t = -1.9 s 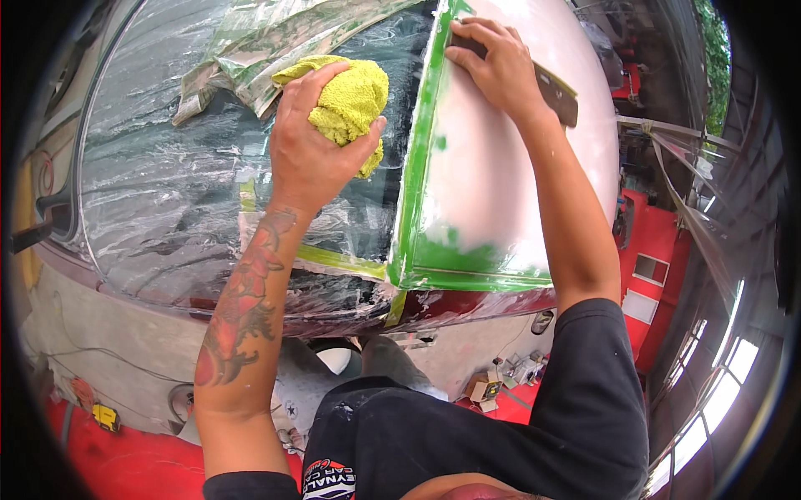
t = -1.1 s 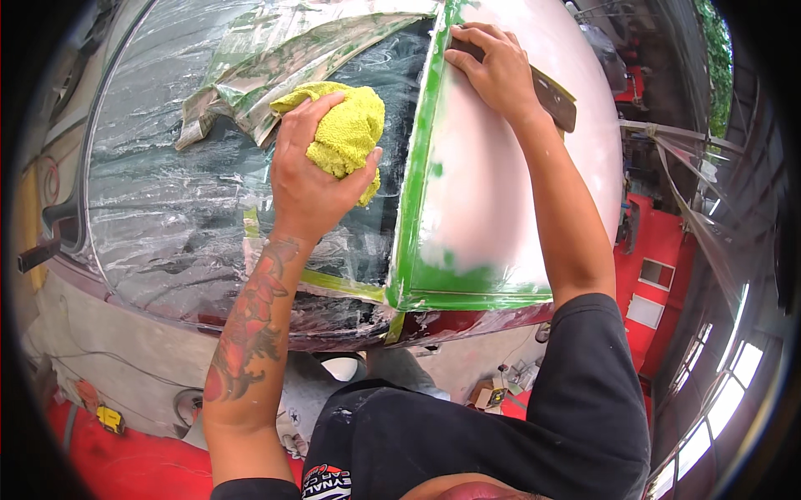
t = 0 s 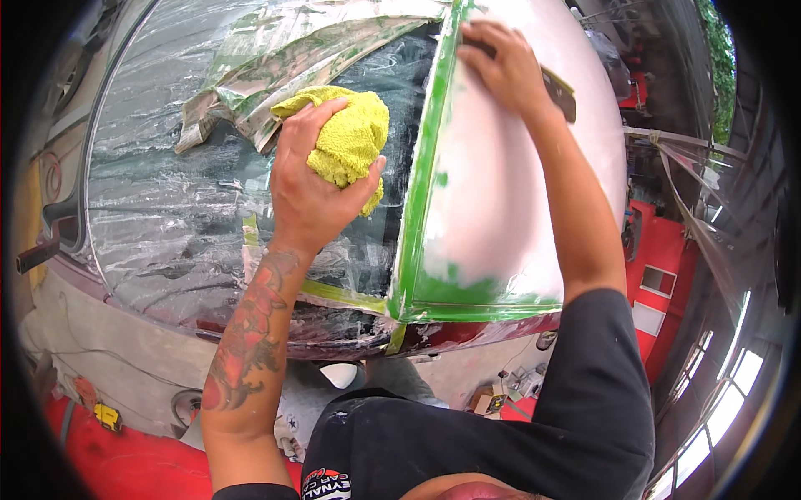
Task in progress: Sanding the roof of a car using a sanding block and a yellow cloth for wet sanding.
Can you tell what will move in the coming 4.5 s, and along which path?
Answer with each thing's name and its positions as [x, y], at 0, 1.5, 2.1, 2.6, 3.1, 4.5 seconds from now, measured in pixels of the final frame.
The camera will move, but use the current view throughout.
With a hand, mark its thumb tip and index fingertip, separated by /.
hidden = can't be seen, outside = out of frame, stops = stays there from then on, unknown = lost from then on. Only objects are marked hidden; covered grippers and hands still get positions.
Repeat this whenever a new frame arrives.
long dark sanding block: [521, 72] [513, 117] [513, 77] [510, 108] [518, 46] [525, 31]
right hand: [461, 50]/[463, 29] [454, 95]/[458, 71] [457, 48]/[460, 30] [447, 88]/[451, 64] [456, 16]/[459, 4] [474, 1]/outside

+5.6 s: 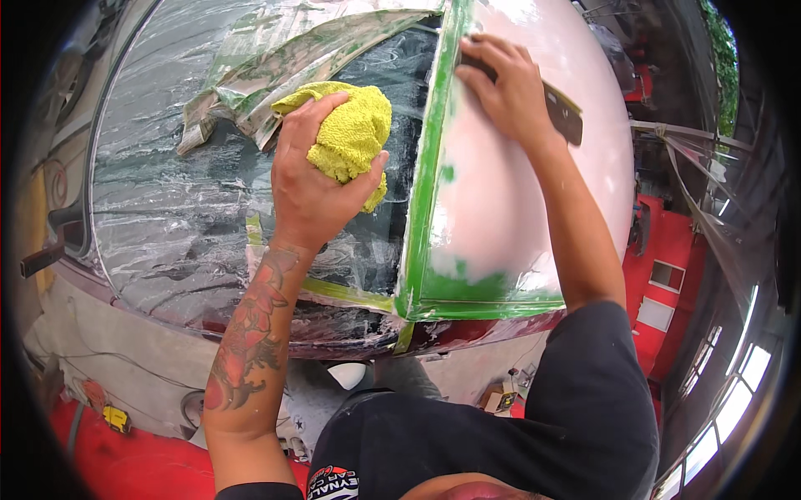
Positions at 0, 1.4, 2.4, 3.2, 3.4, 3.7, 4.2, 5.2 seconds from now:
yellow cloth: [345, 135] [350, 124] [347, 123] [345, 131] [347, 133] [346, 132] [346, 120] [543, 70]
long dark sanding block: [523, 91] [525, 147] [512, 229] [502, 253] [500, 267] [499, 265] [535, 193] [553, 186]
left hand: [371, 153]/[345, 94] [382, 147]/[352, 91] [376, 138]/[355, 91] [382, 136]/[356, 88] [383, 133]/[352, 85] [376, 131]/[344, 86] [376, 137]/[352, 91] outside
right hand: [461, 67]/[463, 43] [461, 122]/[465, 92] [443, 242]/[442, 216] [439, 256]/[437, 226] [436, 271]/[440, 243] [437, 263]/[442, 238] [481, 164]/[493, 137] [510, 160]/[522, 138]

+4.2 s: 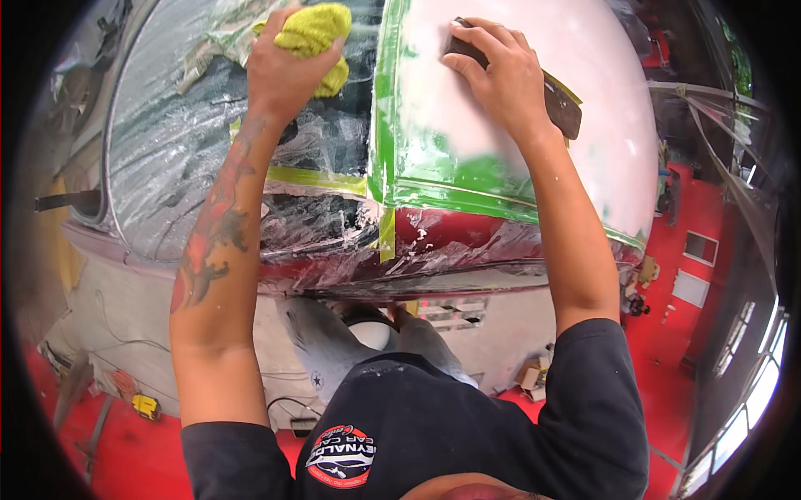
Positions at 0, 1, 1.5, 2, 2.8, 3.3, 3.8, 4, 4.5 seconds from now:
yellow cloth: [315, 37] outside outside stops
long dark sanding block: [516, 79] [539, 77] [545, 92] [544, 93] [543, 95] [544, 93] [545, 91] stops
left hand: [341, 43]/[315, 11] outside [436, 72]/[402, 4] outside outside [453, 41]/outside [451, 116]/[423, 40] [449, 150]/[418, 72] [446, 219]/[411, 141]
right hand: [451, 56]/[457, 30] [484, 53]/[489, 29] [500, 55]/[508, 32] [497, 57]/[507, 34] [499, 54]/[507, 32] [500, 52]/[509, 31] [504, 49]/[513, 32] [504, 49]/[514, 33] [511, 47]/[527, 30]

